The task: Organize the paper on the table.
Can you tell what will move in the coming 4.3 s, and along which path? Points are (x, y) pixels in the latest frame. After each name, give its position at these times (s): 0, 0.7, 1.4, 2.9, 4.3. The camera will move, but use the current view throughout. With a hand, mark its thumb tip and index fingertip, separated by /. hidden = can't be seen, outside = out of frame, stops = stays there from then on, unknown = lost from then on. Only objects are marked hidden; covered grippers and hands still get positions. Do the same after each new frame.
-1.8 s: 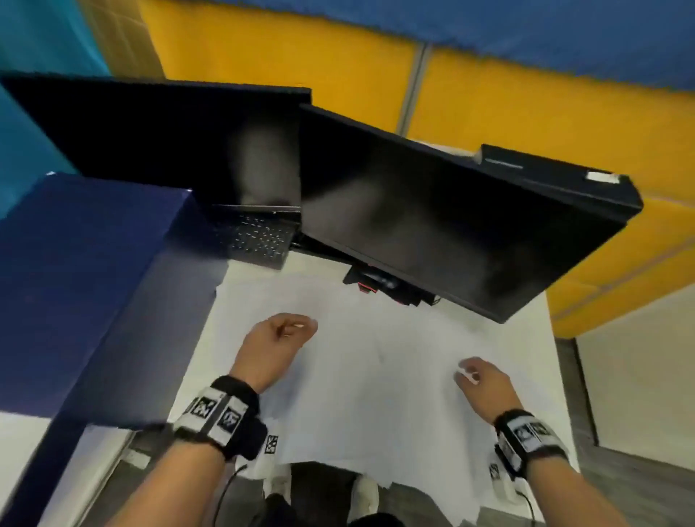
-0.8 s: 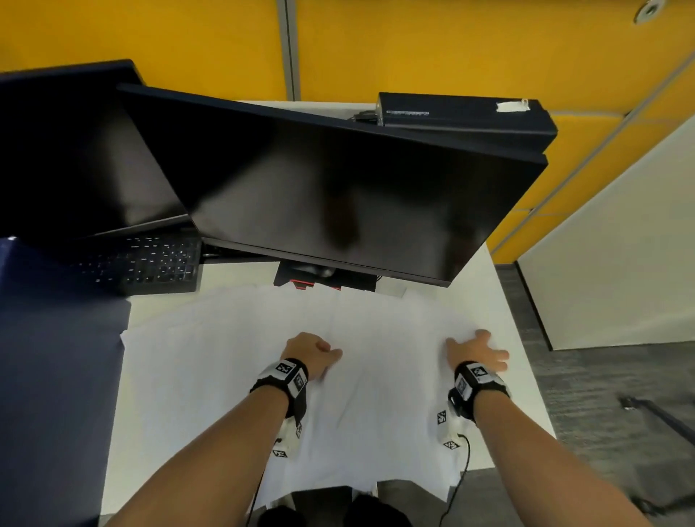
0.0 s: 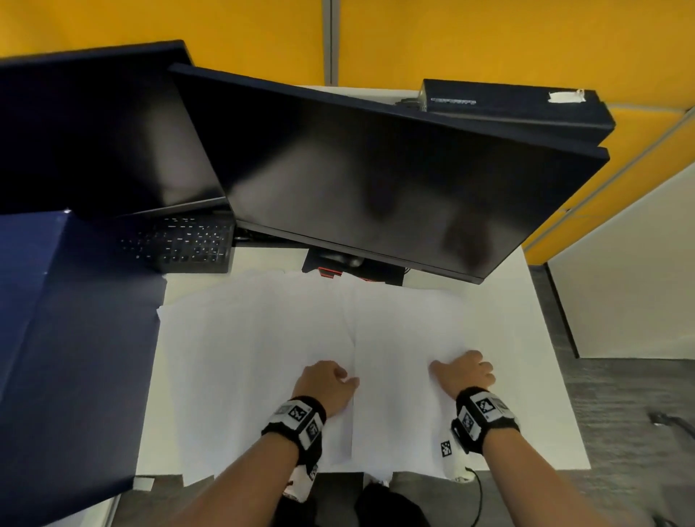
left hand: (356, 378)/(346, 387) (300, 344)/(273, 344) (319, 334)/(313, 334) (278, 375)/(274, 398) (251, 334)/(235, 338)
right hand: (433, 365)/(472, 359) (413, 341)/(443, 339) (399, 325)/(420, 328) (393, 378)/(410, 370) (377, 342)/(390, 330)

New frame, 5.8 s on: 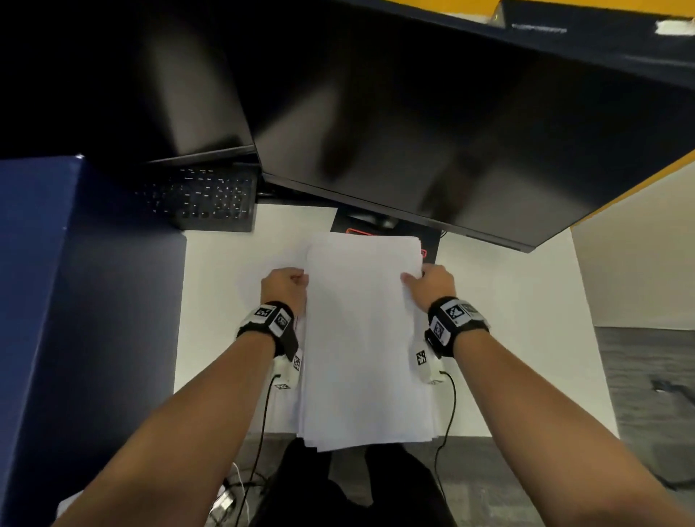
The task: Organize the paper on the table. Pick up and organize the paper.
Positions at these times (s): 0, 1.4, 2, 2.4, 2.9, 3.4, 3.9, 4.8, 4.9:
stack of white paper sheets: (362, 337) (336, 333) (315, 346) (311, 343) (309, 347) (314, 337) (312, 343) (361, 237) (365, 238)
left hand: (305, 279)/(303, 277) (276, 267)/(269, 273) (240, 256)/(255, 283) (264, 288)/(242, 286) (256, 339)/(229, 342) (267, 295)/(255, 287) (289, 328)/(271, 324) (294, 261)/(293, 259) (302, 263)/(299, 255)
right hand: (405, 273)/(411, 282) (383, 273)/(388, 279) (356, 281)/(358, 278) (341, 286)/(353, 290) (365, 317)/(381, 316) (354, 287)/(373, 285) (326, 322)/(355, 310) (416, 265)/(431, 257) (424, 266)/(443, 248)

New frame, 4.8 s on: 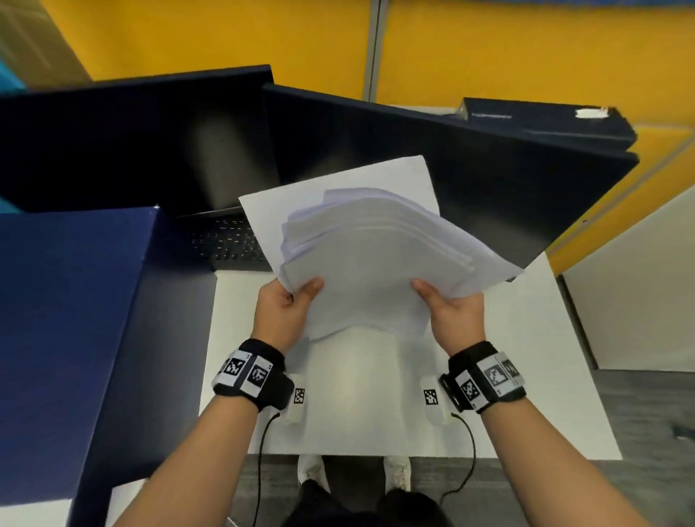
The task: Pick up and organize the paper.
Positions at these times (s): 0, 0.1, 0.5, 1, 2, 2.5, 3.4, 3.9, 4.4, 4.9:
stack of white paper sheets: (369, 261) (373, 262) (385, 284) (383, 287) (383, 286) (387, 290) (387, 277) (365, 276) (368, 273) (382, 303)
left hand: (316, 282)/(317, 279) (323, 283)/(321, 275) (350, 294)/(340, 282) (350, 291)/(339, 274) (351, 287)/(337, 267) (363, 294)/(347, 279) (338, 209)/(343, 234) (345, 252)/(324, 262) (293, 273)/(288, 266) (328, 308)/(317, 302)
right hand: (413, 282)/(424, 274) (419, 283)/(432, 267) (410, 298)/(422, 277) (408, 293)/(419, 271) (416, 289)/(424, 262) (412, 295)/(421, 272) (422, 269)/(432, 246) (385, 260)/(396, 257) (429, 288)/(433, 277) (429, 314)/(442, 304)

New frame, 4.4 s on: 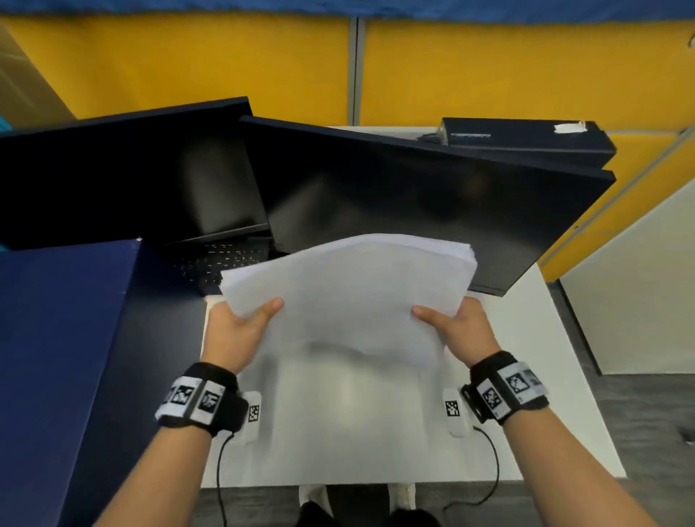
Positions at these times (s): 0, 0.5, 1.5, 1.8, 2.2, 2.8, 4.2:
stack of white paper sheets: (353, 299) (371, 325) (372, 332) (367, 331) (371, 331) (360, 323) (351, 313)
left hand: (277, 302)/(272, 295) (316, 333)/(304, 327) (305, 327)/(291, 314) (285, 309)/(289, 315) (313, 337)/(301, 329) (301, 329)/(292, 322) (349, 275)/(336, 268)
right hand: (416, 311)/(420, 299) (419, 335)/(432, 325) (432, 326)/(439, 318) (447, 303)/(444, 321) (420, 339)/(427, 321) (420, 327)/(421, 321) (381, 303)/(391, 306)

